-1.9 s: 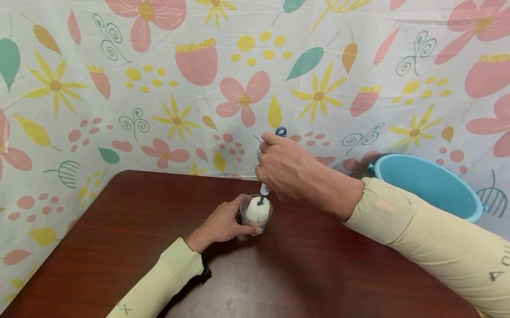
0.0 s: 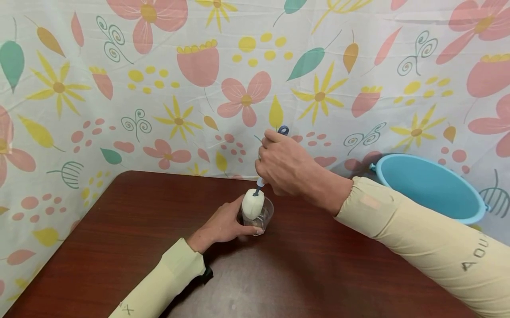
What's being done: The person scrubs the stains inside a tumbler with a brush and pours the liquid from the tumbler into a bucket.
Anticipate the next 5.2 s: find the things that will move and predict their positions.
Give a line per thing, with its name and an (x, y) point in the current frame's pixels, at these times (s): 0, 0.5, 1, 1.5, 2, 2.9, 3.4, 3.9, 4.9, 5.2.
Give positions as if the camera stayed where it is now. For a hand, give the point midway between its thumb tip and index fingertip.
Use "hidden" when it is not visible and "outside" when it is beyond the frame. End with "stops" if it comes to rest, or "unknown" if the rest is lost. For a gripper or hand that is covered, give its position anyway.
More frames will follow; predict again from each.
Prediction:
bottle brush with white sponge head and blue handle: (261, 182) (265, 180) (269, 180) (274, 181) (275, 184) (277, 189) (276, 189) (275, 187) (269, 186) (267, 185)
right hand: (278, 170) (284, 167) (290, 167) (294, 169) (295, 172) (295, 180) (292, 184) (293, 182) (285, 183) (283, 181)

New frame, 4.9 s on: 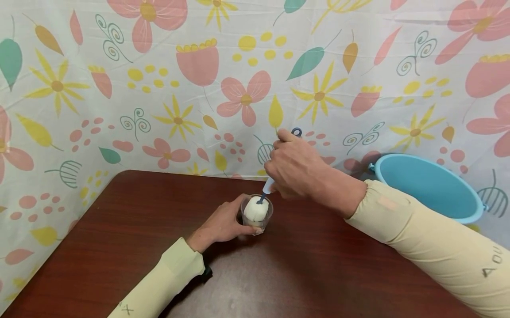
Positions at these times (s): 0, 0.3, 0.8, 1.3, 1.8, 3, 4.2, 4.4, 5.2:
bottle brush with white sponge head and blue handle: (269, 185) (267, 184) (266, 180) (267, 178) (275, 177) (284, 181) (281, 185) (281, 185) (274, 185)
right hand: (285, 182) (283, 181) (282, 178) (283, 175) (291, 176) (299, 178) (296, 182) (295, 182) (291, 184)

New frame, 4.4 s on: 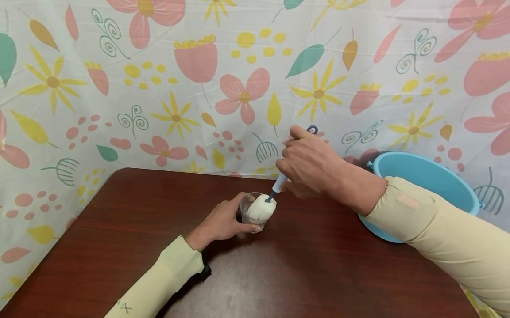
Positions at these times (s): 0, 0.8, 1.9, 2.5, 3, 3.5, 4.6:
bottle brush with white sponge head and blue handle: (280, 183) (273, 183) (266, 177) (268, 175) (272, 175) (277, 174) (272, 187)
right hand: (294, 180) (290, 182) (281, 173) (284, 172) (289, 173) (294, 171) (288, 180)

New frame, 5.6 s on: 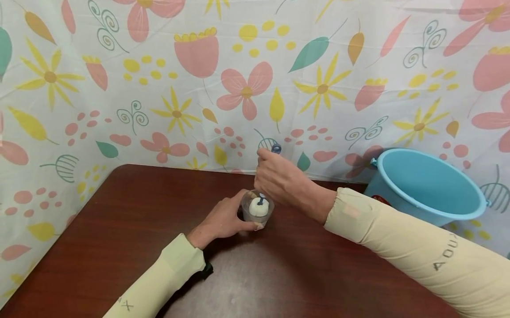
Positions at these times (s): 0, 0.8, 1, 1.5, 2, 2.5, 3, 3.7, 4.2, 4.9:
bottle brush with white sponge head and blue handle: (263, 193) (262, 195) (263, 194) (268, 188) (272, 181) (274, 177) (276, 177) (279, 181) (277, 183) (271, 183)
right hand: (278, 180) (277, 182) (279, 178) (285, 177) (289, 175) (290, 170) (293, 169) (295, 173) (292, 179) (287, 178)

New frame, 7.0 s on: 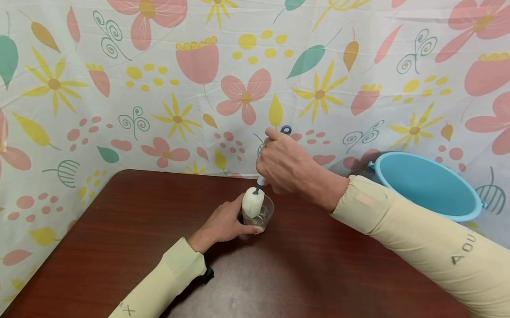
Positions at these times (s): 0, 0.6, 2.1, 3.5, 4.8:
bottle brush with white sponge head and blue handle: (262, 180) (268, 178) (278, 186) (271, 191) (261, 184)
right hand: (278, 172) (283, 175) (295, 183) (287, 189) (278, 174)

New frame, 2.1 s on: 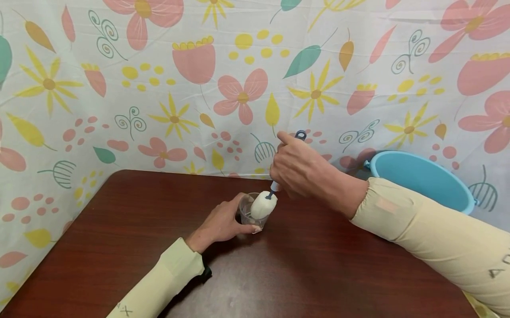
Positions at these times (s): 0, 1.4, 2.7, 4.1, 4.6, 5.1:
bottle brush with white sponge head and blue handle: (275, 185) (268, 190) (258, 183) (272, 184) (272, 189) (270, 190)
right hand: (291, 182) (284, 188) (275, 173) (287, 180) (287, 186) (286, 187)

